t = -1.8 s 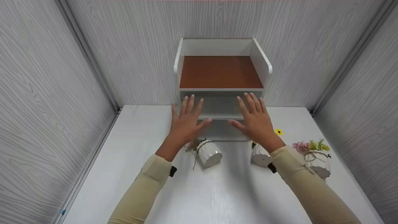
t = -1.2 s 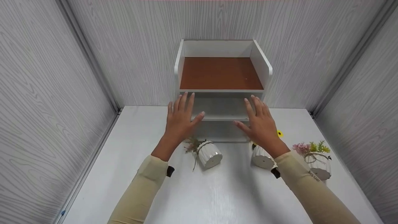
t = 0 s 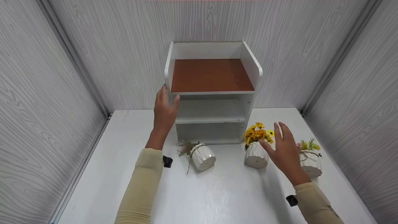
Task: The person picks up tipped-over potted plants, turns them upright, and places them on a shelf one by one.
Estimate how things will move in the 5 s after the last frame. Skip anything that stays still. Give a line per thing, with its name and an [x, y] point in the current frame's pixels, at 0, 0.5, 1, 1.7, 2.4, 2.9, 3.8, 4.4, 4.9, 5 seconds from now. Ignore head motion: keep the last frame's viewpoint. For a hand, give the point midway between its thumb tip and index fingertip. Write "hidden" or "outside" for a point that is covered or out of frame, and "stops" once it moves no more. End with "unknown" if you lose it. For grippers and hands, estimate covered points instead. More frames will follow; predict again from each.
white pot with pink and yellow flowers: [310, 161] [310, 161] [310, 161] [309, 159] [305, 157] [302, 157] [303, 162] [306, 167] [307, 171] [306, 170]
right hand: [265, 129] [286, 139] [304, 149] [311, 156] [306, 157] [303, 157] [305, 164] [303, 172] stops

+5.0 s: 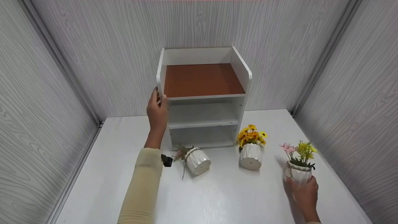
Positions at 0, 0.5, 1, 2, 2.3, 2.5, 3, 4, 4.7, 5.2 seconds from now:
white pot with pink and yellow flowers: [298, 169] [293, 166] [291, 164] [290, 166] [290, 166] [290, 166] [290, 166] [290, 165] [290, 165] [288, 157]
right hand: [295, 173] [290, 169] [287, 166] [294, 167] [298, 162] [296, 159] [292, 158] [290, 158] [290, 159] [287, 150]

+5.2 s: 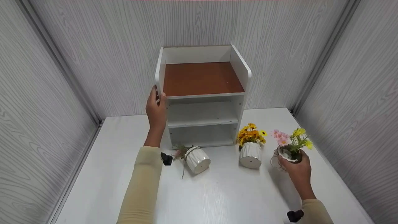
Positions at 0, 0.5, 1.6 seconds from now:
white pot with pink and yellow flowers: [288, 156] [278, 144] [242, 108]
right hand: [287, 149] [276, 137] [241, 103]

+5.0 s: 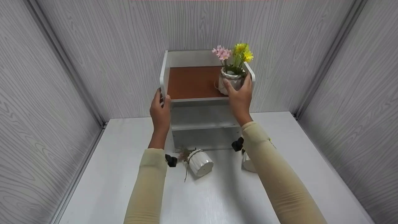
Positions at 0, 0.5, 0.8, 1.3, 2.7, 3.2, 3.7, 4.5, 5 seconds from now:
white pot with yellow sunflowers: [246, 161] [246, 161] [246, 161] [246, 161] [256, 153] [255, 153] [259, 155] [258, 160] [259, 165]
right hand: [235, 73] [244, 91] [252, 104] [259, 131] [254, 150] [254, 151] [259, 154] [254, 161] [254, 165]

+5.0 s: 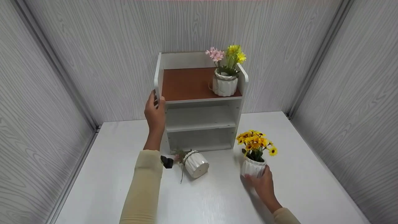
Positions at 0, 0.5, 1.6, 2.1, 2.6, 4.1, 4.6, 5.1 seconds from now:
white pot with yellow sunflowers: [254, 164] [250, 165] [246, 165] [246, 165] [246, 166] [246, 165] [244, 159] [238, 144]
right hand: [249, 165] [248, 164] [243, 161] [245, 159] [246, 157] [246, 156] [242, 150] [235, 136]

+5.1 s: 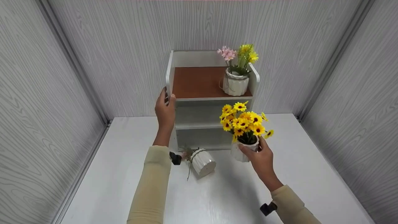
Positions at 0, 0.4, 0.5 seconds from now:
white pot with yellow sunflowers: [246, 144] [240, 131] [237, 126]
right hand: [244, 135] [237, 122] [235, 118]

